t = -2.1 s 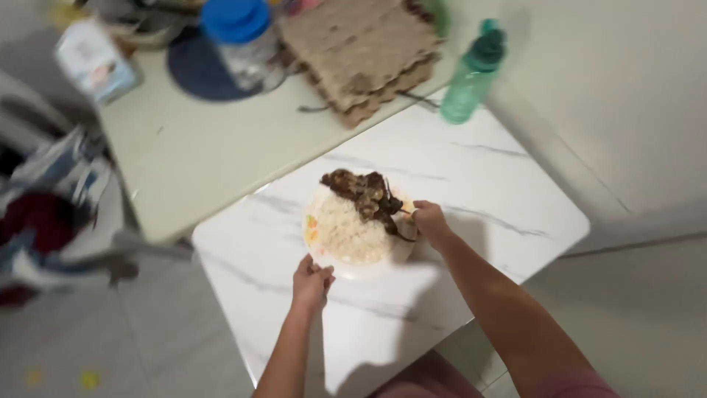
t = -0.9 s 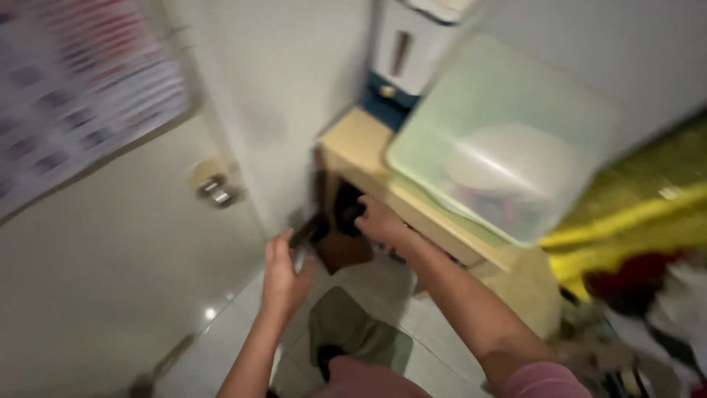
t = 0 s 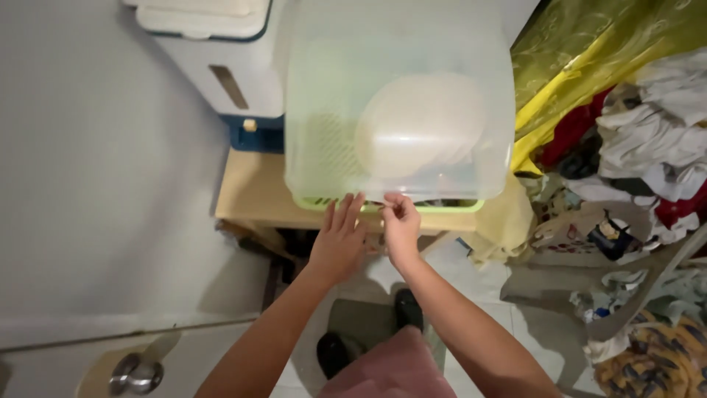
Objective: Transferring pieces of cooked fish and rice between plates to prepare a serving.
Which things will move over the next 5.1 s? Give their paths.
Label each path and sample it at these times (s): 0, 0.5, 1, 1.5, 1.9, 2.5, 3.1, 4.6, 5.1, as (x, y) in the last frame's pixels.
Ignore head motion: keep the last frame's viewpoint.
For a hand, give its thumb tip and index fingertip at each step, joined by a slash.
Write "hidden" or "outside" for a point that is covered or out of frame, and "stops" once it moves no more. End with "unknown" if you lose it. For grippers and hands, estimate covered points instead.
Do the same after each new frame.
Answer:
empty floral plate: (407, 127) (407, 127) (404, 125) (398, 120) (383, 82) (351, 151) (289, 303) outside outside
translucent dish rack lid: (398, 105) (412, 4) outside stops
left hand: (363, 240)/(361, 218) (379, 82)/(381, 42) (447, 154)/(434, 120) (424, 137)/(429, 102) (379, 124)/(387, 97) (330, 182)/(312, 178) outside/(257, 379) outside outside
right hand: (386, 209)/(386, 198) (478, 99)/(512, 71) (475, 63)/(487, 30) (473, 91)/(474, 72) (463, 118)/(461, 101) (436, 155)/(427, 152) (333, 214)/(317, 220) outside outside

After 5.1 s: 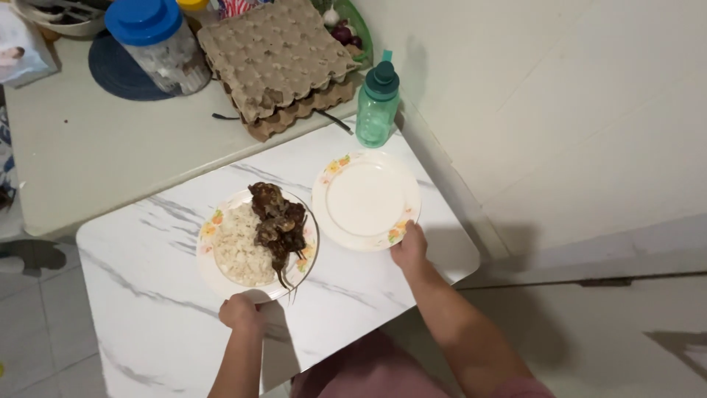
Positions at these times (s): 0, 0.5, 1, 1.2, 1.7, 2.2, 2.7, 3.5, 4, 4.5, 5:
left hand: (242, 298)/(239, 289) (264, 256)/(227, 246) (451, 396)/(459, 363) outside outside outside outside unknown
right hand: (411, 221)/(405, 212) (428, 242)/(425, 243) outside outside outside outside outside outside unknown

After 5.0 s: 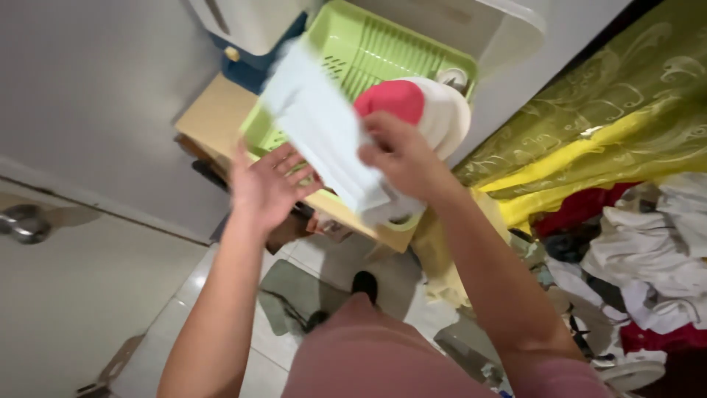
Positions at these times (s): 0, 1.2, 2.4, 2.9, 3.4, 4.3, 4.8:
blue-rimmed rectangular platter: (326, 130) (286, 184) (273, 231) (283, 251) (284, 263) outside outside
metal fork and spoon: hidden (375, 170) (391, 152) (380, 185) (371, 211) hidden hidden
left hand: (238, 137)/(297, 145) (280, 237)/(278, 215) (260, 286)/(264, 259) (268, 311)/(275, 283) (272, 322)/(277, 291) outside outside
right hand: (363, 152)/(359, 134) (380, 181)/(378, 181) (387, 178)/(382, 173) (382, 197)/(383, 192) (387, 203)/(387, 182) outside outside

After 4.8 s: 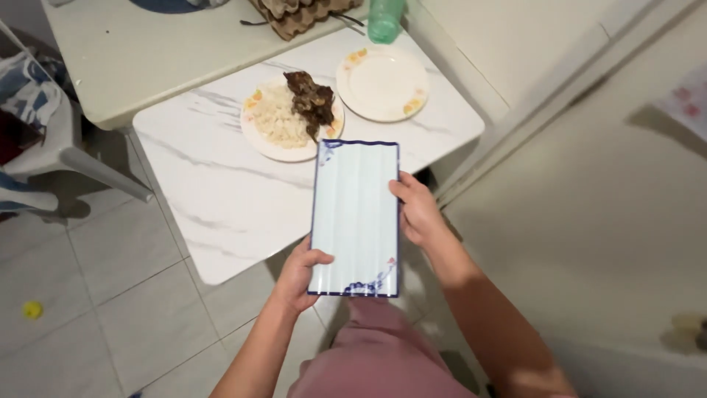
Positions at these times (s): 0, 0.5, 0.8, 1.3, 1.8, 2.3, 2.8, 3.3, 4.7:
blue-rimmed rectangular platter: (356, 218) (263, 160) (237, 155) (243, 128) (253, 122) (265, 120) (273, 106) (260, 113) (238, 86)
large fried piece with stem: (307, 92) (307, 92) (306, 91) (301, 84) (294, 72) (282, 50) (247, 49) (235, 66) (231, 68)
small fried scrap: hidden hidden hidden hidden hidden hidden (268, 1) (268, 1) (259, 12)
left hand: (328, 260)/(338, 228) (267, 204)/(263, 184) (234, 194)/(234, 176) (231, 167)/(238, 146) (240, 159)/(248, 139) (250, 153)/(259, 135) (256, 139)/(268, 120) (243, 154)/(253, 133) (224, 118)/(231, 104)
right hand: (391, 182)/(381, 174) (354, 145)/(352, 149) (332, 137)/(337, 132) (327, 108)/(329, 112) (316, 69)/(320, 71) (292, 18)/(296, 18) (268, 64)/(268, 62) (250, 134)/(257, 123) (270, 48)/(277, 51)

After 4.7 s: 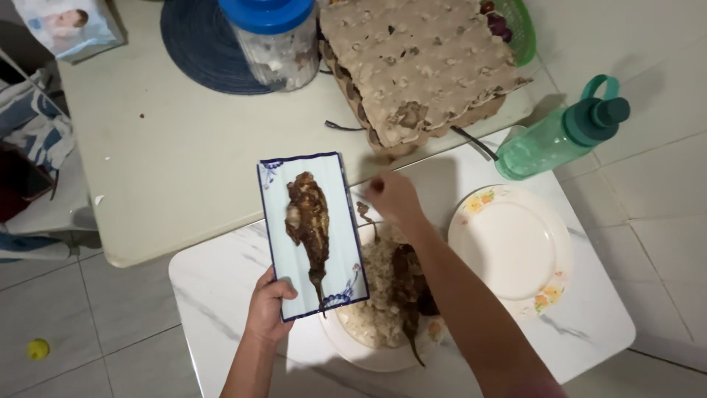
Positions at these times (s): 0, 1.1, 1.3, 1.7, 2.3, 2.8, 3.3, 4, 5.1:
blue-rimmed rectangular platter: (313, 235) (339, 274) (326, 291) (331, 322) (332, 337) (340, 337) (345, 339) (338, 324) (317, 329)
large fried piece with stem: (309, 219) (336, 251) (323, 274) (327, 306) (327, 320) (337, 319) (340, 323) (337, 312) (311, 317)
slim fried piece with stem: (422, 287) (422, 287) (422, 287) (422, 287) (422, 287) (431, 289) (443, 336) (376, 347) (342, 320)
fried piece with curved stem: (407, 298) (407, 298) (407, 298) (407, 298) (407, 298) (407, 298) (407, 298) (407, 298) (427, 331)
small fried scrap: (376, 186) (317, 319) (305, 349) (312, 392) outside outside outside outside outside
small fried scrap: (363, 209) (328, 296) (312, 316) (316, 344) (316, 357) (323, 356) (329, 354) (327, 340) (305, 347)
left hand: (292, 295)/(300, 261) (315, 338)/(327, 293) (303, 361)/(315, 313) (304, 390)/(314, 342) outside/(318, 356) outside/(325, 352) outside/(330, 353) (319, 392)/(332, 338) (298, 394)/(308, 344)
right hand: (365, 185)/(370, 183) (347, 299)/(343, 295) (427, 303)/(425, 297) (416, 344)/(421, 342) (421, 311)/(426, 313) (433, 298)/(436, 299) (458, 306)/(462, 300) (381, 392)/(384, 392) (442, 331)/(447, 325)

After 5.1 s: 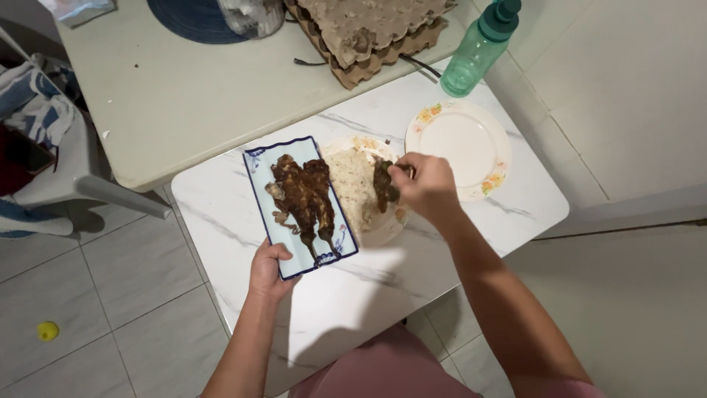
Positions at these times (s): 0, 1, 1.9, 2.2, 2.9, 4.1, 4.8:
blue-rimmed rectangular platter: (300, 207) (330, 192) (296, 208) (329, 218) (343, 218) (334, 222) (298, 202)
large fried piece with stem: (294, 197) (327, 177) (295, 199) (328, 209) (343, 208) (335, 211) (299, 190)
slim fried piece with stem: (319, 193) (352, 174) (318, 198) (350, 211) (366, 213) (358, 220) (321, 195)
fried piece with curved stem: (384, 184) (309, 181) (276, 205) (312, 213) (324, 210) (318, 213) (278, 193)
dark fried chunk: hidden (386, 220) (386, 220) (386, 219) (361, 167) hidden (310, 146)
small fried chunk: hidden (388, 193) (388, 193) (388, 193) hidden (332, 164) (277, 145)
left hand: (288, 255)/(294, 223) (311, 239)/(320, 211) (284, 264)/(289, 230) (309, 268)/(318, 236) (313, 269)/(328, 236) (299, 271)/(316, 239) (273, 251)/(283, 224)
right hand: (392, 170)/(397, 169) (322, 234)/(322, 228) (392, 220)/(404, 214) (380, 231)/(394, 223) (375, 160)/(378, 154) (346, 152)/(345, 146) (392, 137)/(398, 136)

